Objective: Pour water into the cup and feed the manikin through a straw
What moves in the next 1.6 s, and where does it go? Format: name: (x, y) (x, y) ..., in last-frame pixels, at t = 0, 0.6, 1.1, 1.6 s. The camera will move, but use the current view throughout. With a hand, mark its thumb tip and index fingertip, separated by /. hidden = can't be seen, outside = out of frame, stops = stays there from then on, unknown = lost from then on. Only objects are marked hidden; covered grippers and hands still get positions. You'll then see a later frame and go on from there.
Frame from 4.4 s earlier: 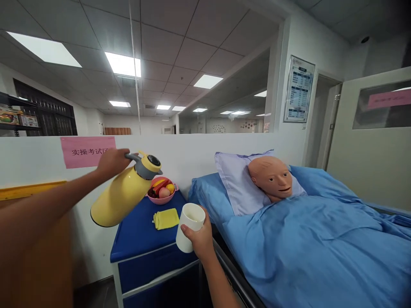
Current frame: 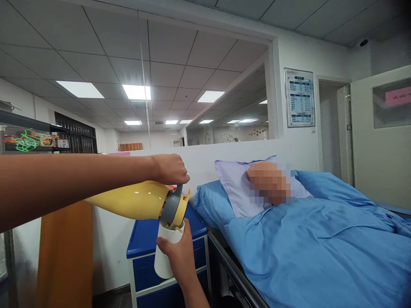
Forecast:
yellow thermos jug: (135, 200) (139, 199) (141, 200) (144, 199)
left hand: (176, 176)/(177, 178) (180, 177)/(181, 179) (181, 177)/(182, 178) (187, 175)/(187, 176)

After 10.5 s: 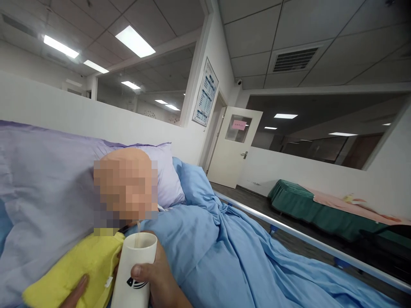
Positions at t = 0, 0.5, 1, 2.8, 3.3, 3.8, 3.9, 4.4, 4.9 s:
white cup with straw: (135, 274) (134, 274) (133, 281) (135, 268) (127, 282) (176, 239) (176, 240) stops
yellow cloth: hidden hidden (79, 282) outside outside (152, 218) (152, 209) (146, 218) (141, 228)
right hand: (130, 277)/(134, 247) (135, 268)/(135, 246) (147, 253)/(144, 224) (130, 269)/(132, 242) (109, 302)/(130, 250) (174, 234)/(181, 222) (177, 232)/(182, 221) (177, 229)/(184, 218) (174, 230)/(180, 219)

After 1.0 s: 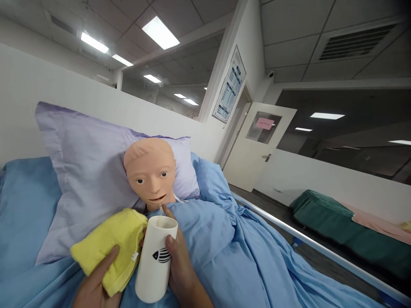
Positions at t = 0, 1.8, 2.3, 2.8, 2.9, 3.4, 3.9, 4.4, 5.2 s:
white cup with straw: (156, 258) (158, 247) (151, 258) (194, 229) (194, 230) (193, 230) (192, 231) stops
yellow cloth: (110, 248) (116, 280) (96, 275) (173, 206) (173, 197) (167, 204) (163, 214) (155, 216) (158, 199)
left hand: (119, 244)/(127, 231) (151, 284)/(124, 265) (122, 272)/(114, 253) (172, 213)/(180, 203) (173, 211)/(181, 199) (170, 213)/(176, 207) (164, 226)/(170, 217) (154, 225)/(162, 215) (158, 215)/(176, 203)
right hand: (170, 236)/(165, 211) (154, 247)/(154, 224) (137, 270)/(153, 231) (194, 224)/(199, 214) (196, 223)/(200, 214) (197, 220)/(202, 211) (194, 220)/(198, 211) (192, 221)/(195, 213) (190, 222)/(195, 213)

